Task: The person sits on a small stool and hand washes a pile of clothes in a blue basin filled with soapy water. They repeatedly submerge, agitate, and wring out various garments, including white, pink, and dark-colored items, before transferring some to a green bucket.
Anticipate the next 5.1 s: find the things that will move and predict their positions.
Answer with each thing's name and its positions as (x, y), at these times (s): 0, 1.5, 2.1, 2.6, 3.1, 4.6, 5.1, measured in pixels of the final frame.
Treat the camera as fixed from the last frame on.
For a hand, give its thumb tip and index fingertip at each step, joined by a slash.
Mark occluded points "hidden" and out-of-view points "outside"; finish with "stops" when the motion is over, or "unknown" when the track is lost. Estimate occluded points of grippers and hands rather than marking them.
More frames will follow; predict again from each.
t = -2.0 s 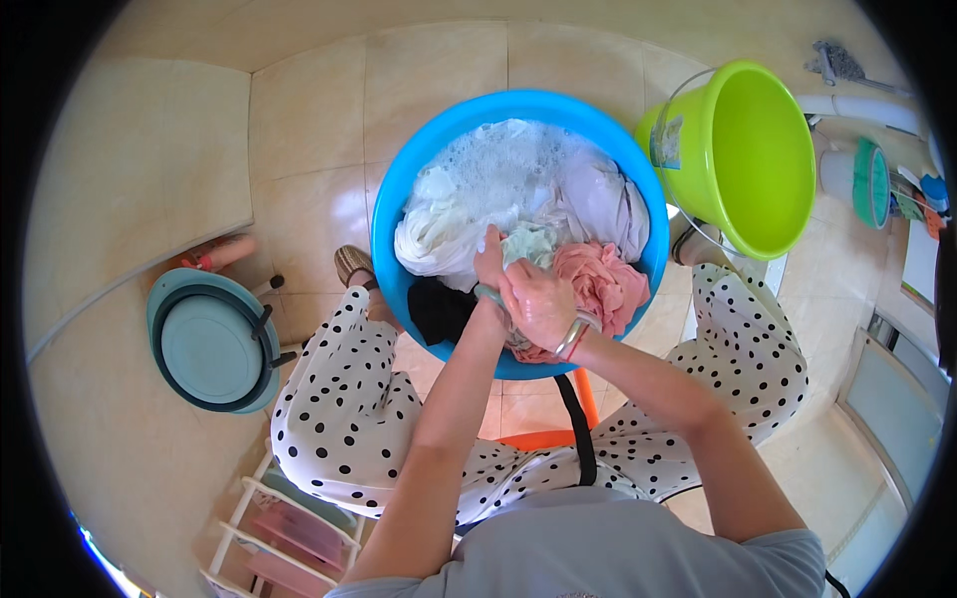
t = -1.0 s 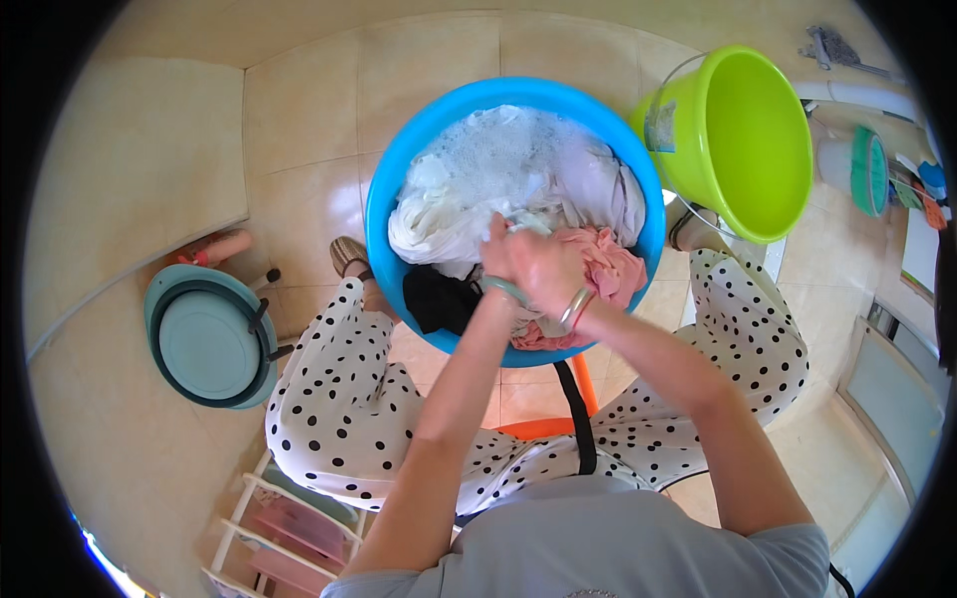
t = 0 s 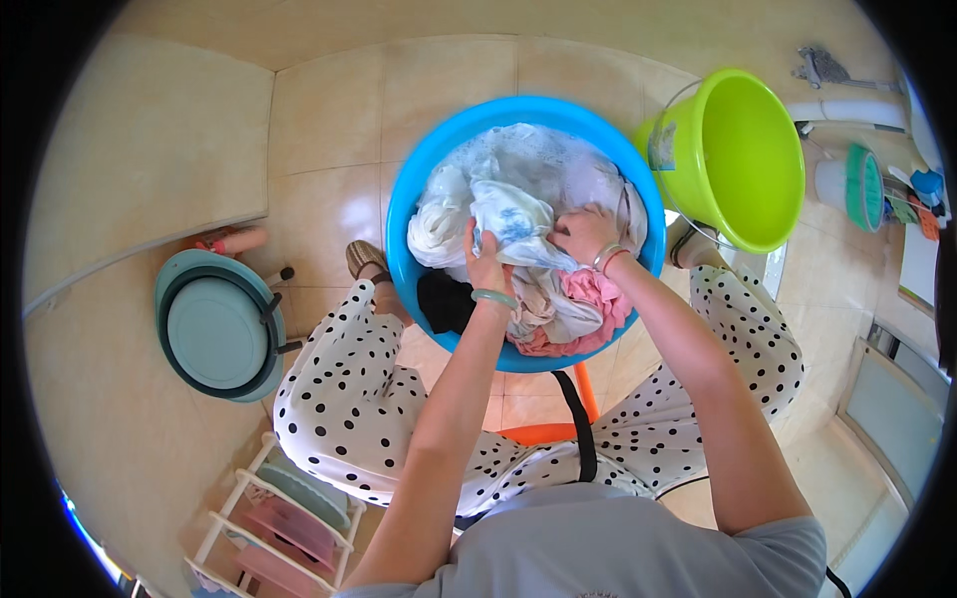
white garment with light blue print: (517, 224) (530, 203) (547, 194) (515, 202) (506, 194) (518, 201) (524, 217)
left hand: (483, 231)/(466, 219) (406, 198)/(415, 200) (499, 208)/(484, 195) (503, 209)/(491, 195) (483, 186)/(482, 175) (504, 216)/(500, 202) (511, 204)/(521, 190)
right hand: (549, 235)/(564, 220) (627, 180)/(643, 150) (584, 176)/(591, 148) (537, 199)/(521, 180) (514, 239)/(495, 228) (529, 191)/(526, 168) (491, 296)/(479, 273)

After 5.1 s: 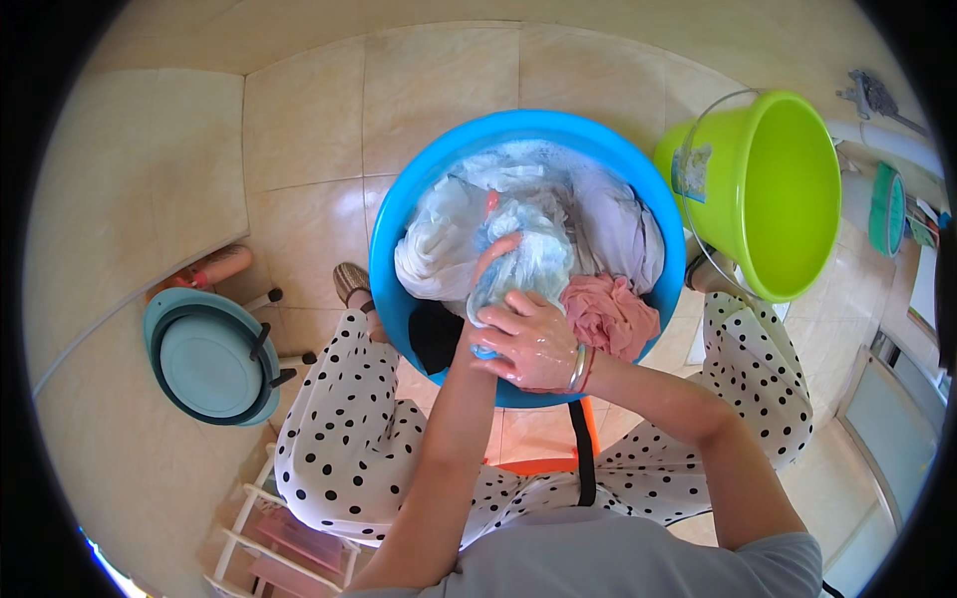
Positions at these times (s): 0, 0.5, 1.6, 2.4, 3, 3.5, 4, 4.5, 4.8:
white garment with light blue print: (526, 254) (513, 234) (512, 205) (504, 232) (506, 209) (518, 231) (506, 244) (542, 246) (549, 239)
left hand: (512, 234)/(523, 213) (500, 226)/(511, 220) (491, 199)/(488, 182) (482, 219)/(504, 212) (504, 216)/(482, 186) (499, 206)/(519, 195) (494, 225)/(503, 213) (480, 235)/(491, 224) (500, 249)/(473, 234)
right hand: (490, 350)/(475, 328) (479, 267)/(495, 265) (512, 254)/(503, 242) (476, 261)/(490, 258) (529, 211)/(530, 187) (493, 317)/(495, 299) (466, 288)/(490, 283) (581, 210)/(572, 214) (614, 238)/(590, 226)

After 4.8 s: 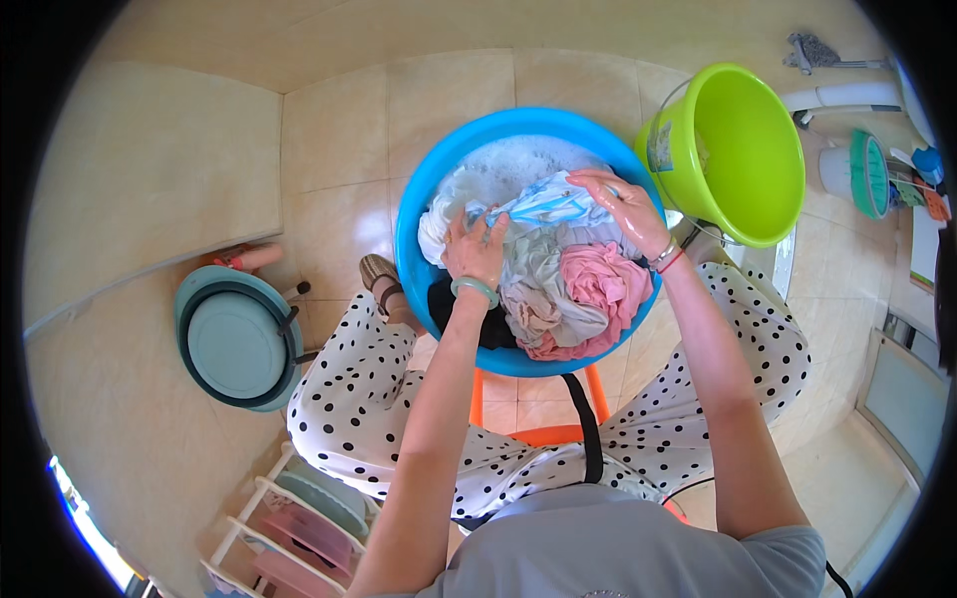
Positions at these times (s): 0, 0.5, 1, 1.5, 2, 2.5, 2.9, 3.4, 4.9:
white garment with light blue print: (544, 205) (552, 219) (572, 242) (522, 183) (530, 184) (525, 176) (542, 188) (610, 193) (567, 275)
left hand: (506, 222)/(483, 214) (486, 202)/(486, 185) (638, 211)/(620, 131) (523, 235)/(517, 181) (521, 235)/(512, 223) (518, 210)/(514, 190) (504, 198)/(544, 204) (539, 234)/(562, 221) (547, 256)/(574, 247)
right hand: (591, 189)/(572, 183) (624, 178)/(616, 172) (587, 188)/(589, 124) (569, 205)/(550, 182) (547, 219)/(538, 196) (552, 211)/(544, 204) (592, 203)/(587, 197) (681, 150)/(665, 127) (614, 249)/(618, 208)

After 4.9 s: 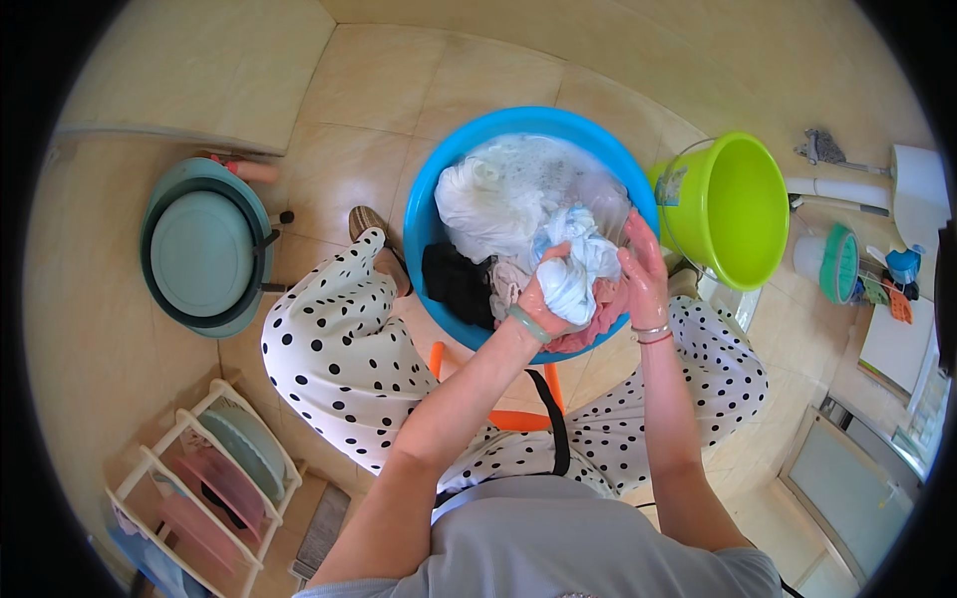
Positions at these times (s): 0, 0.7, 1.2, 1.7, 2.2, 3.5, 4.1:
white garment with light blue print: (576, 263) (596, 267) (596, 256) (619, 277) (615, 258) (580, 218) (591, 190)
left hand: (562, 241)/(589, 240) (578, 262)/(585, 252) (613, 267)/(613, 270) (606, 242)/(650, 270) (648, 278)/(630, 282) (521, 183)/(531, 191) (575, 129)/(595, 132)
right hand: (626, 249)/(633, 218) (583, 225)/(595, 208) (605, 210)/(599, 177) (663, 215)/(634, 191) (611, 197)/(583, 200) (660, 227)/(650, 191) (602, 235)/(608, 206)

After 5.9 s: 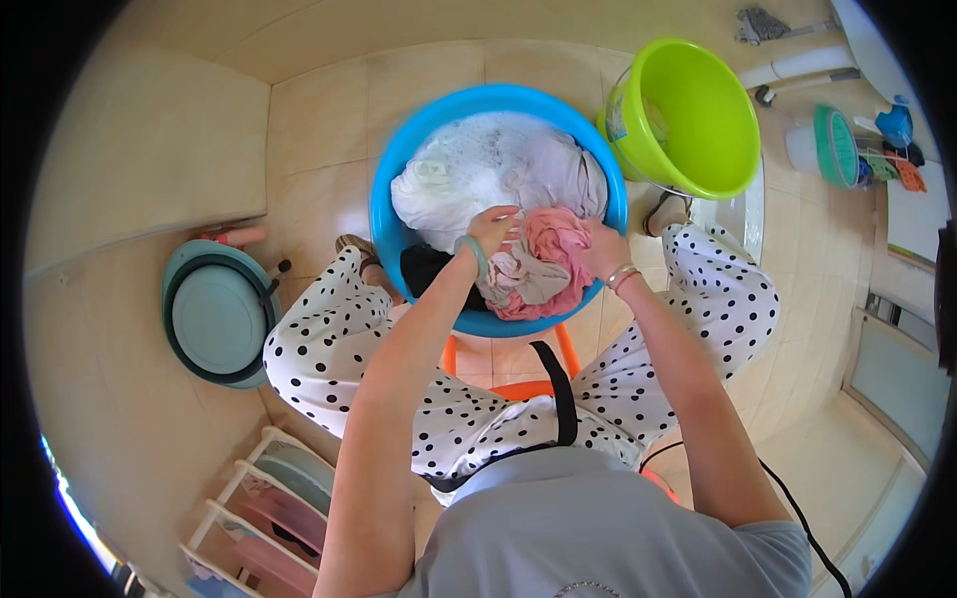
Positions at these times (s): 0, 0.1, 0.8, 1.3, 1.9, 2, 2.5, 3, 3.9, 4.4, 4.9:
pink garment: (558, 251) (559, 248) (645, 189) (481, 157) (482, 220) (501, 211) (476, 188) (474, 197) (493, 206) (521, 174) (494, 180)
left hand: (515, 215)/(518, 207) (511, 215)/(516, 207) (498, 186)/(530, 184) (474, 166)/(445, 143) (475, 199)/(469, 190) (497, 189)/(494, 183) (470, 173)/(497, 168) (483, 194)/(496, 187) (512, 181)/(526, 187) (496, 237)/(503, 241) (419, 157)/(429, 165)
right hand: (577, 241)/(586, 222) (576, 238)/(585, 225) (756, 135)/(735, 91) (514, 148)/(511, 126) (490, 190)/(496, 190) (519, 184)/(521, 180) (444, 242)/(442, 230) (491, 186)/(497, 188) (527, 172)/(524, 186) (567, 136)/(561, 139) (571, 192)/(576, 188)

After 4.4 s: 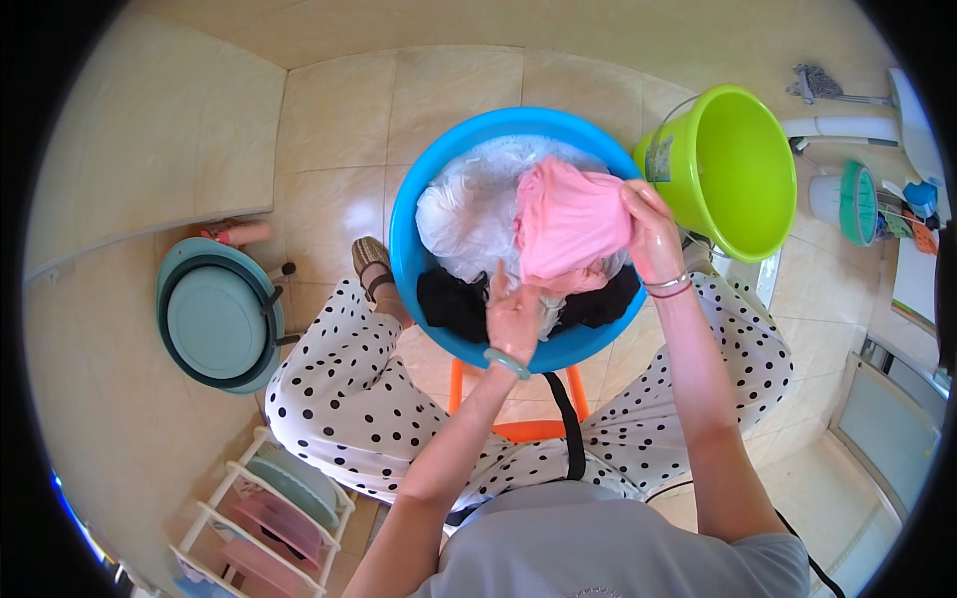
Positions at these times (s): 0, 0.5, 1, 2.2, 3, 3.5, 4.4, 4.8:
pink garment: (570, 223) (540, 225) (543, 226) (521, 235) (529, 249) (534, 239) (520, 222) (515, 242)
left hand: (530, 282)/(535, 284) (461, 190)/(470, 199) (557, 239)/(548, 208) (545, 264)/(562, 253) (545, 262)/(564, 262) (530, 254)/(559, 241) (424, 198)/(460, 180) (522, 245)/(555, 235)
right hand: (627, 190)/(620, 192) (618, 249)/(623, 243) (652, 200)/(645, 193) (546, 271)/(550, 271) (507, 316)/(512, 299) (550, 260)/(553, 260) (579, 254)/(580, 206) (526, 281)/(528, 274)

